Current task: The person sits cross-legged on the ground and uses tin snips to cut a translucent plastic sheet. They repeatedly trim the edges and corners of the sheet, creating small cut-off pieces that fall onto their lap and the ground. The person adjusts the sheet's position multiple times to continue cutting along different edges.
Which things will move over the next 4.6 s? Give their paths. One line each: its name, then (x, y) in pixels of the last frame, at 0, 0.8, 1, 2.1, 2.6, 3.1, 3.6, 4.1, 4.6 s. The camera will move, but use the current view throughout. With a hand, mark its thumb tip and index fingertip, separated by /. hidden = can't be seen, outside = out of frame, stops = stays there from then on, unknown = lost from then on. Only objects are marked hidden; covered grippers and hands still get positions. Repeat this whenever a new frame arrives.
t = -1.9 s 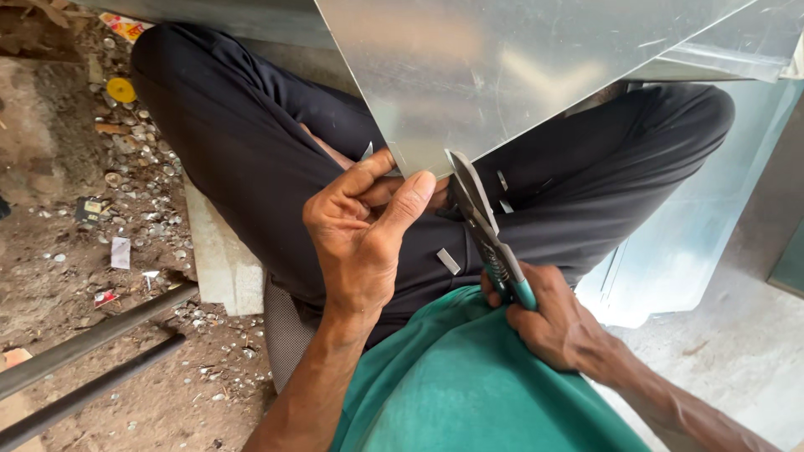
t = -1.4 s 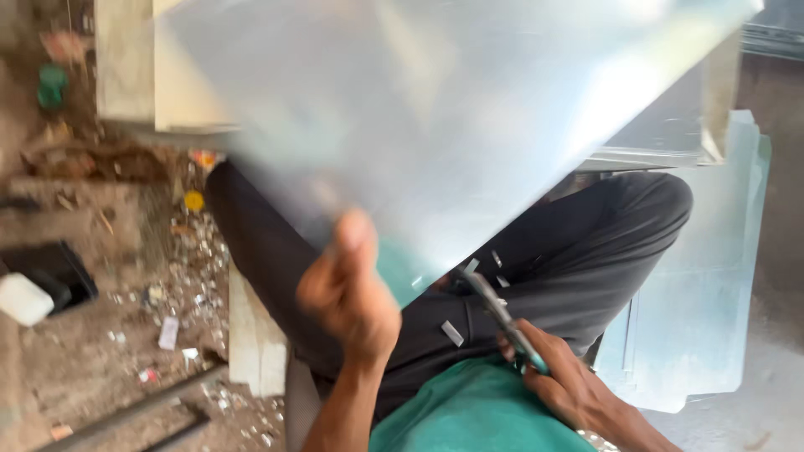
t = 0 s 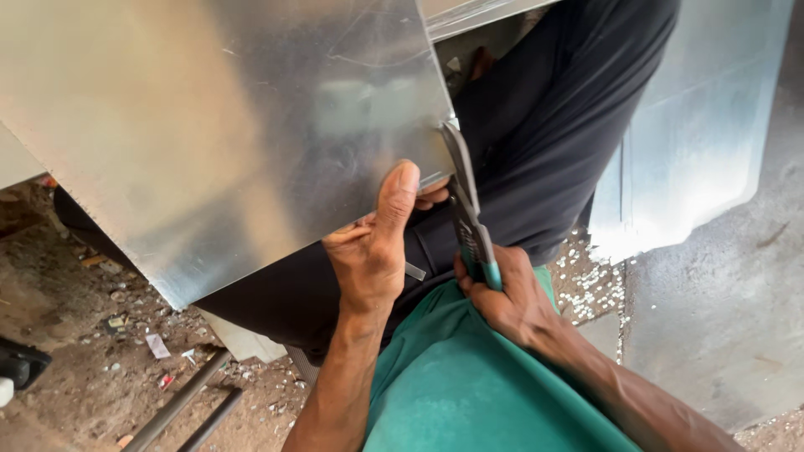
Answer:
green-handled tin snips: (469, 211) (517, 221) (537, 208) (520, 269) (415, 264) (512, 244) (501, 253) (498, 257) (420, 272)
shiny grey metal sheet: (232, 113) (185, 165) (278, 121) (209, 229) (208, 221) (270, 176) (274, 155) (261, 167) (388, 151)
left hand: (409, 182)/(415, 166) (366, 214)/(361, 204) (388, 195)/(392, 179) (253, 284)/(258, 289) (280, 313)/(216, 267) (389, 266)/(381, 260) (390, 251)/(387, 228) (151, 257)/(137, 259) (305, 261)/(275, 253)
right hand: (481, 288)/(467, 279) (525, 294)/(505, 285) (525, 309)/(501, 266) (556, 343)/(508, 297) (490, 335)/(443, 291) (550, 309)/(523, 275) (550, 319)/(525, 276) (542, 330)/(526, 305) (480, 367)/(445, 328)

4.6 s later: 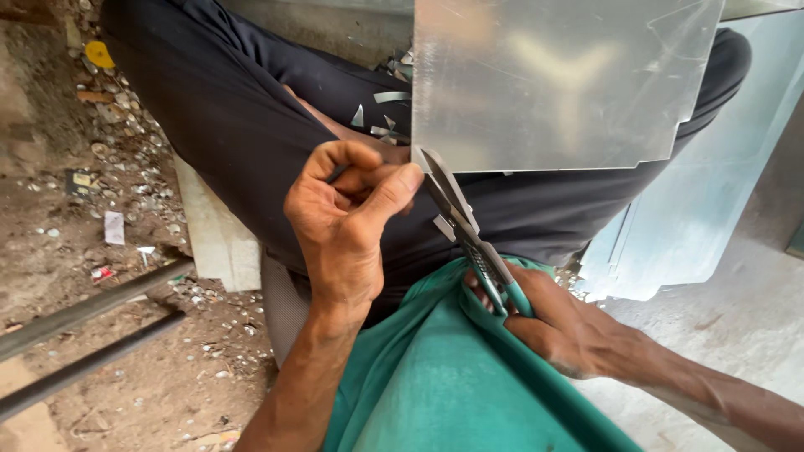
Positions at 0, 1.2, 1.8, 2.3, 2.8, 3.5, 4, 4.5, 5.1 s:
green-handled tin snips: (471, 236) (519, 256) (506, 221) (492, 191) (504, 223) (520, 221) (517, 201) (508, 210) (554, 187)
shiny grey metal sheet: (553, 78) outside outside (499, 12) outside outside (547, 10) (565, 22) (420, 15)
left hand: (408, 173)/(374, 157) (614, 131)/(584, 89) (340, 187)/(334, 164) (362, 194)/(310, 197) outside/(317, 49) (429, 114)/(442, 99) (483, 111)/(484, 103) outside/(419, 52) (560, 96)/(553, 82)
right hand: (519, 336)/(478, 298) (522, 293)/(522, 285) (569, 291)/(518, 239) (590, 223)/(552, 223) (571, 263)/(555, 258) (556, 296)/(521, 262) (525, 283)/(508, 258) (529, 279)/(511, 271) (549, 277)/(528, 248)

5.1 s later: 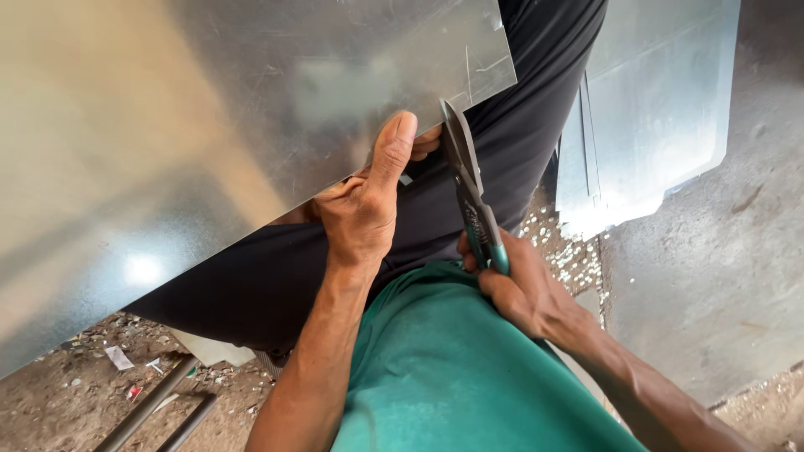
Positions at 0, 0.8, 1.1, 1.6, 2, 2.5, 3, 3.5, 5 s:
green-handled tin snips: (472, 191) (456, 254) (410, 251) (415, 243) (401, 233) (438, 244) (484, 193) (478, 183) (463, 222)
shiny grey metal sheet: (226, 126) (210, 187) (227, 185) (223, 174) (220, 155) (189, 151) (128, 100) (230, 89) (162, 109)
left hand: (406, 132)/(399, 117) (242, 288)/(219, 261) (260, 287)/(225, 281) (265, 283)/(229, 280) (288, 281)/(256, 264) (237, 254)/(216, 253) (357, 156)/(344, 141) (457, 133)/(454, 122) (401, 150)/(387, 161)
right hand: (493, 286)/(469, 258) (523, 337)/(469, 280) (475, 334)/(419, 270) (471, 298)/(460, 292) (464, 282)/(452, 276) (491, 289)/(485, 281) (482, 289)/(457, 247) (472, 276)/(449, 251) (494, 297)/(463, 265)

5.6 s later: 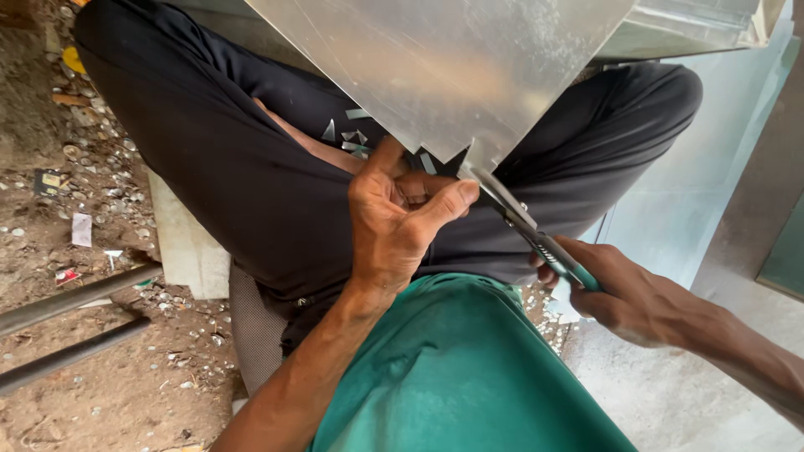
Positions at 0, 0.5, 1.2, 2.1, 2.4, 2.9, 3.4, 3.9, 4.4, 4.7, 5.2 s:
green-handled tin snips: (528, 229) (513, 226) (484, 230) (538, 186) (430, 222) (416, 207) (476, 219) (476, 201) (478, 195) (484, 192) (487, 207)
shiny grey metal sheet: (452, 63) (400, 33) hidden hidden hidden hidden hidden hidden hidden hidden hidden
left hand: (467, 185)/(443, 143) (451, 224)/(429, 185) unknown
right hand: (574, 304)/(531, 261) (577, 293)/(554, 274) (516, 258)/(508, 254) (529, 264)/(509, 254) (479, 331)/(432, 292) (457, 294)/(434, 280) (504, 304)/(475, 249) (481, 299)/(447, 228) (482, 277)/(459, 243) (538, 248)/(539, 231) (489, 273)/(480, 269)

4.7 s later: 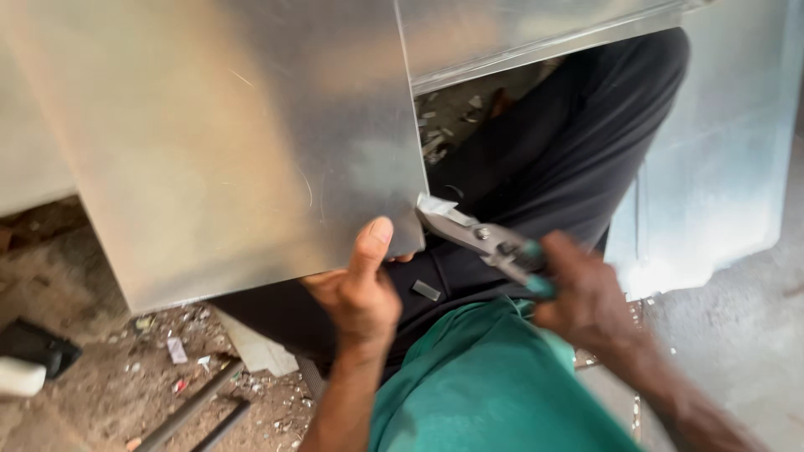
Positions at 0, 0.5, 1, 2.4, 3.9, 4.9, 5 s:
green-handled tin snips: (484, 241) (493, 249) (512, 251) (427, 297) (457, 303) (502, 261) (503, 251)
shiny grey metal sheet with curved scratches: (232, 138) (184, 170) (347, 106) (180, 276) (451, 177) outside outside
left hand: (388, 204)/(381, 190) (390, 202)/(373, 201) (494, 180)/(492, 166) (276, 360)/(229, 305) (357, 291)/(326, 272) (431, 274)/(419, 206) (281, 279)/(339, 261)
right hand: (545, 285)/(544, 268) (507, 312)/(499, 309) (509, 337)/(486, 310) (496, 367)/(460, 330) (488, 354)/(458, 300) (517, 313)/(517, 308) (522, 311)/(524, 312)

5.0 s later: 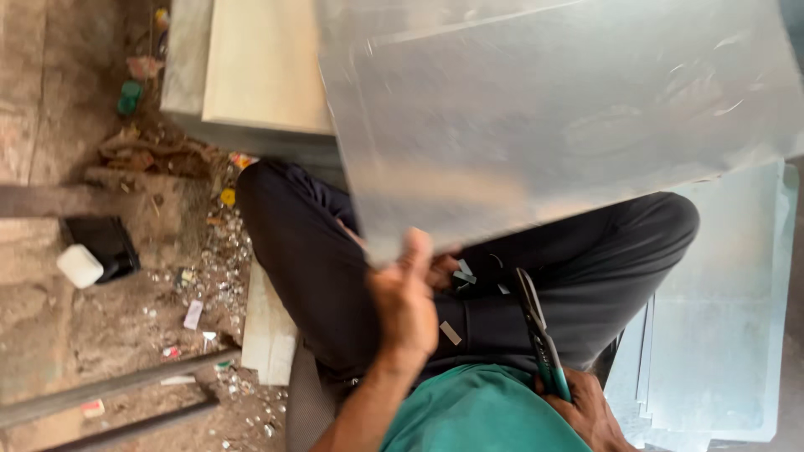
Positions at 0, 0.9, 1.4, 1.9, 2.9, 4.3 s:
green-handled tin snips: (540, 336) (483, 307) (519, 354) (552, 355) (524, 336) (524, 348)
shiny grey metal sheet with curved scratches: (553, 107) (457, 173) (476, 150) (497, 183) (524, 202) (449, 209)
left hand: (418, 240)/(448, 251) (383, 293)/(351, 298) (339, 173)/(343, 229) (460, 262)/(473, 257) (444, 179)/(444, 217) (430, 287)/(417, 268)
right hand: (548, 395)/(548, 401) (542, 329)/(517, 328) (570, 411)/(560, 405) (589, 428)/(559, 396) (536, 397)/(532, 399) (562, 431)/(515, 378)

